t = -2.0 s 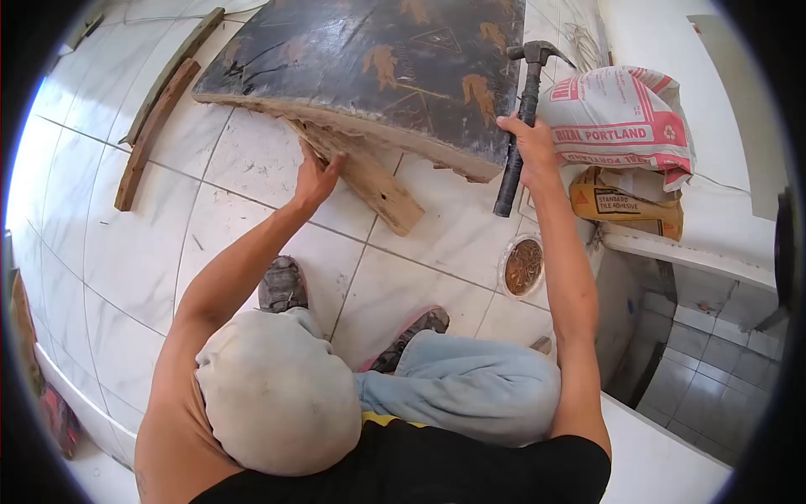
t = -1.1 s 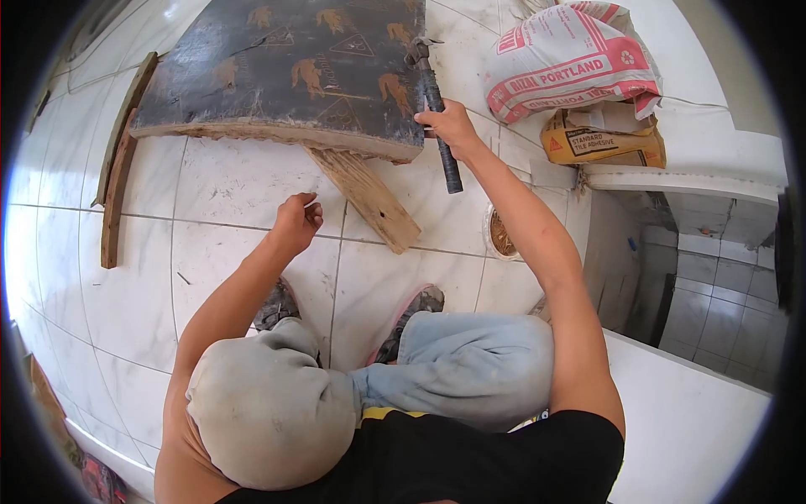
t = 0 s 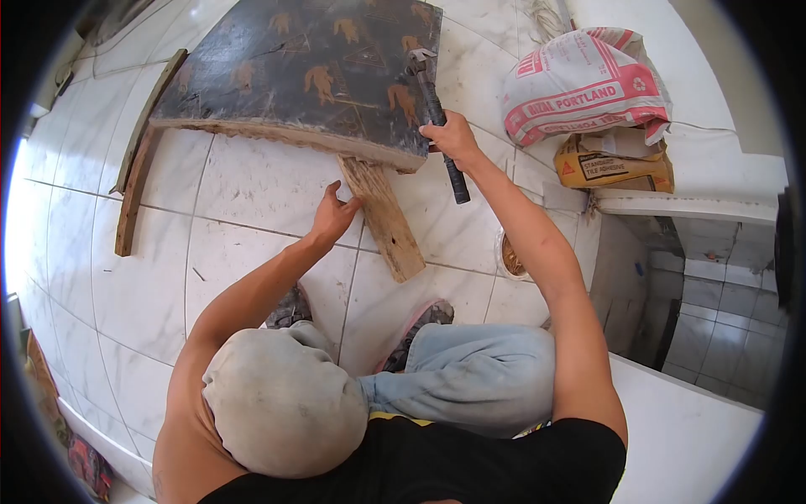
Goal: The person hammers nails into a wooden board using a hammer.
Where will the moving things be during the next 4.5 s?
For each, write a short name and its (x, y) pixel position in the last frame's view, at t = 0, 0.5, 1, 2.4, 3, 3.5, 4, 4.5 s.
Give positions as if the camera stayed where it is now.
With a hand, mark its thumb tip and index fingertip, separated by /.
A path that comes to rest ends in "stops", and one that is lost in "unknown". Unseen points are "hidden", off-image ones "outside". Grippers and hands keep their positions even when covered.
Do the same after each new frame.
claw hammer with black handle: (440, 122) (436, 159) (425, 175) (396, 166) (415, 161) (391, 157) (425, 131) (475, 120)
small metal nail: hidden (324, 162) (307, 133) (338, 121) (339, 102) hidden hidden hidden
left hand: (358, 201)/(334, 176) (322, 164)/(327, 156) (296, 120)/(311, 111) (337, 122)/(339, 118) (328, 106)/(334, 103) (308, 95)/(322, 85) stops
right hand: (421, 129)/(430, 128) (419, 164)/(433, 177) (411, 180)/(422, 185) (387, 181)/(394, 195) (402, 179)/(408, 200) (391, 164)/(393, 190) (428, 150)/(414, 174) (467, 152)/(439, 167)

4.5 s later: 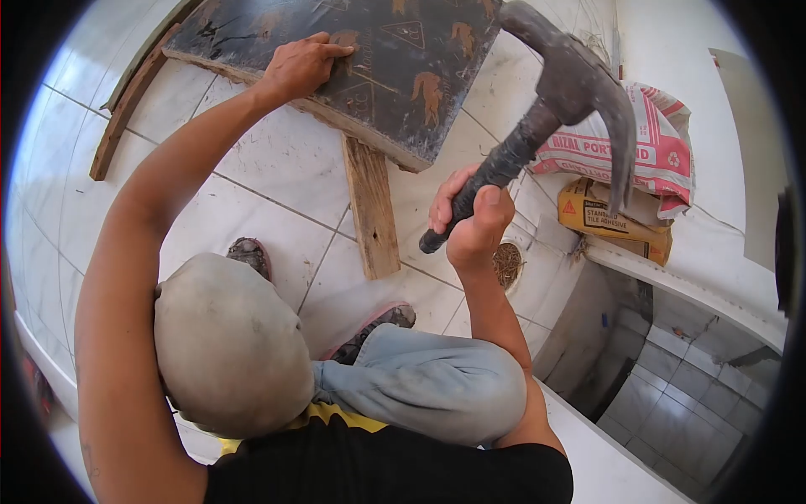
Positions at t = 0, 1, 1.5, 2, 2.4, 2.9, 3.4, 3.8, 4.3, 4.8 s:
claw hammer with black handle: (514, 151) (394, 169) (391, 165) (389, 158) (392, 158) (406, 147) (473, 257) (452, 269) (467, 291) (467, 291)
dark printed plywood board: (350, 50) (350, 50) (350, 50) (350, 50) (350, 50) (350, 50) (350, 50) (350, 50) (373, 40) (380, 71)
left hand: (329, 54)/(350, 46) (325, 54)/(346, 48) (325, 55)/(344, 51) (325, 54)/(343, 50) (323, 50)/(340, 47) (324, 55)/(342, 52) (332, 45)/(343, 36) (272, 32)/(270, 51) (279, 116)/(285, 116) (376, 101)/(402, 95)
right hand: (495, 186)/(454, 185) (400, 181)/(395, 193) (394, 172)/(394, 191) (383, 171)/(394, 189) (389, 163)/(398, 188) (398, 158)/(402, 188) (457, 262)/(458, 266) (446, 269)/(451, 273) (494, 265)/(500, 246) outside

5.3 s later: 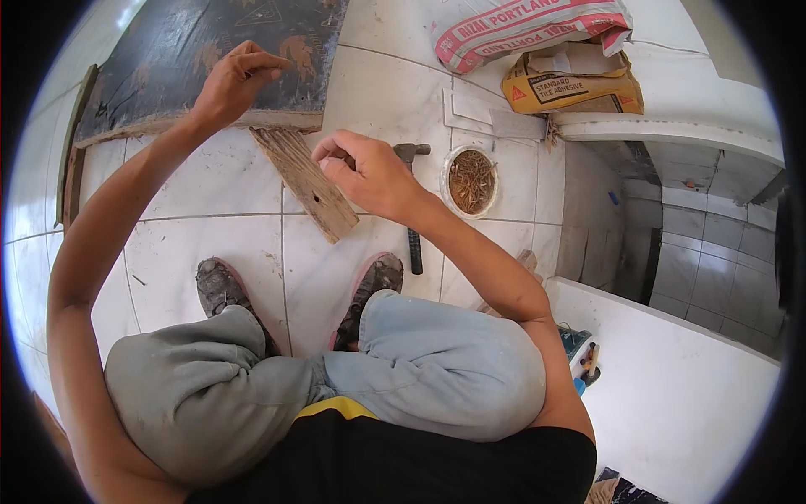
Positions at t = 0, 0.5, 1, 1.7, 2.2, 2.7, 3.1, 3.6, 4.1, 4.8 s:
claw hammer with black handle: (411, 205) (411, 205) (411, 205) (422, 171) (340, 83) (327, 90) (366, 21) (353, 33) (384, 47) (328, 125)
dark printed plywood board: (220, 57) (214, 48) (216, 39) (199, 51) stops
wide pale wooden plank: (304, 183) (294, 172) (327, 152) (326, 163) stops
left hand: (271, 73)/(277, 66) (331, 98)/(331, 96) (347, 77)/(338, 78) (294, 86)/(292, 84) (290, 86)/(288, 83) (256, 70)/(277, 54) (250, 69)/(274, 51) (248, 74)/(275, 52) (245, 73)/(271, 50) (268, 129)/(270, 55)
right hand: (326, 163)/(322, 159) (317, 230)/(337, 177) (348, 195)/(365, 149) (410, 162)/(418, 170) (373, 124)/(366, 159) (372, 123)/(364, 161) (457, 98)/(413, 125) (439, 97)/(400, 125) (462, 93)/(413, 118) (355, 128)/(356, 162)

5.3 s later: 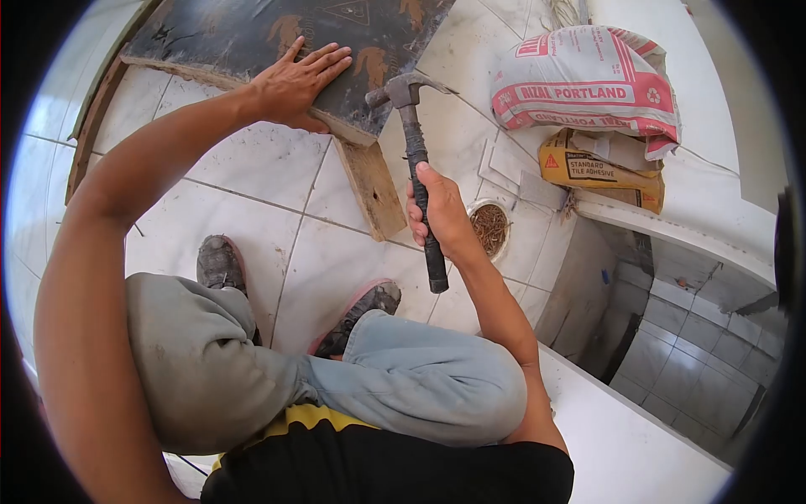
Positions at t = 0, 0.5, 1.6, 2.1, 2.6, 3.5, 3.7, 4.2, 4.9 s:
claw hammer with black handle: (419, 176) (427, 168) (483, 133) (483, 136) (442, 207) (455, 222) (439, 170) (415, 170) (450, 241)
right hand: (423, 163)/(412, 195) (430, 160)/(415, 192) (480, 157)/(453, 181) (476, 165)/(456, 185) (436, 209)/(428, 228) (450, 219)/(444, 239) (432, 183)/(423, 210) (410, 174)/(415, 194) (440, 239)/(451, 242)

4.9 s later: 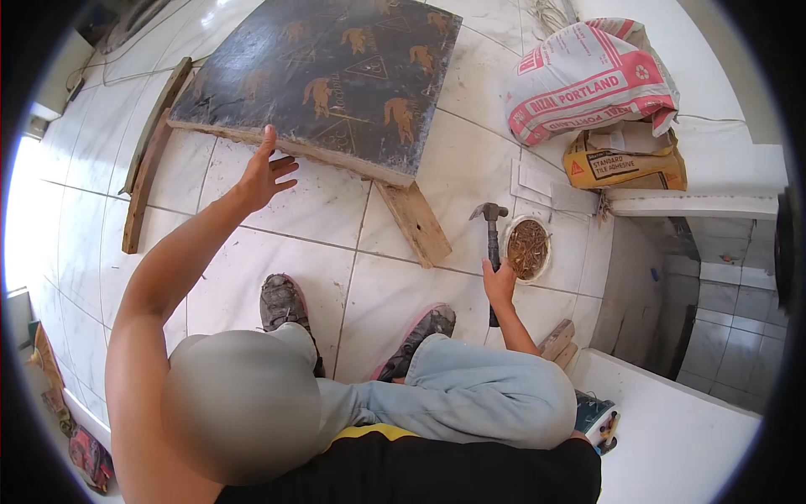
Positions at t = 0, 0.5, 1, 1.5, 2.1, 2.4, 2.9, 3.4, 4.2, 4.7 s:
dark printed plywood board: (325, 82) (336, 69) (365, 65) (371, 68) stops
wide pale wooden plank: (413, 222) (413, 222) (328, 218) (304, 249) (318, 256) stops
narrow brown wooden batten: (144, 180) (144, 180) (144, 180) (144, 180) (160, 162) (227, 56) (384, 111) stops
left hand: (277, 129)/(280, 150) (296, 110)/(296, 125) (385, 99)/(377, 112) (275, 108)/(277, 107) (151, 194)/(140, 185) (208, 91)/(213, 54) (357, 128)/(378, 108) (359, 122)/(374, 100) (360, 100)/(369, 89) (359, 115)/(372, 93)
right hand: (484, 259)/(496, 261) (463, 235)/(482, 220) (408, 296)/(417, 255) (403, 286)/(393, 243) (489, 149)/(504, 140) (484, 135)/(485, 143) (486, 152)/(483, 157) (479, 153)/(483, 152) stops

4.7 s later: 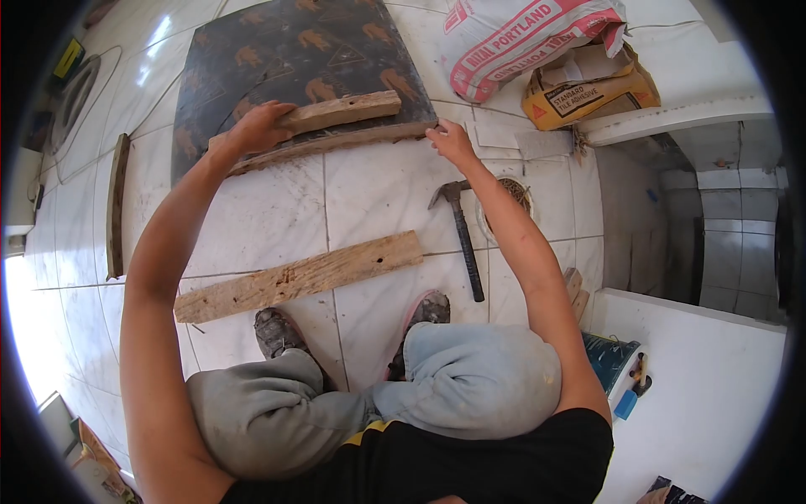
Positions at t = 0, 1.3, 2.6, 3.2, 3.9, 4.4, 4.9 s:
narrow brown wooden batten: (309, 117) (309, 121) (314, 121) (298, 96) (322, 126) stops
left hand: (286, 134)/(293, 108) (290, 138)/(305, 107) (302, 142)/(311, 107) (277, 108)/(291, 83) (297, 144)/(304, 115) (282, 143)/(290, 116) (328, 145)/(336, 99)
right hand: (427, 131)/(430, 131) (425, 134)/(428, 122) (424, 137)/(432, 123) (425, 138)/(430, 123) (533, 177)/(533, 175) (527, 195)/(528, 198) (532, 195)/(529, 194)

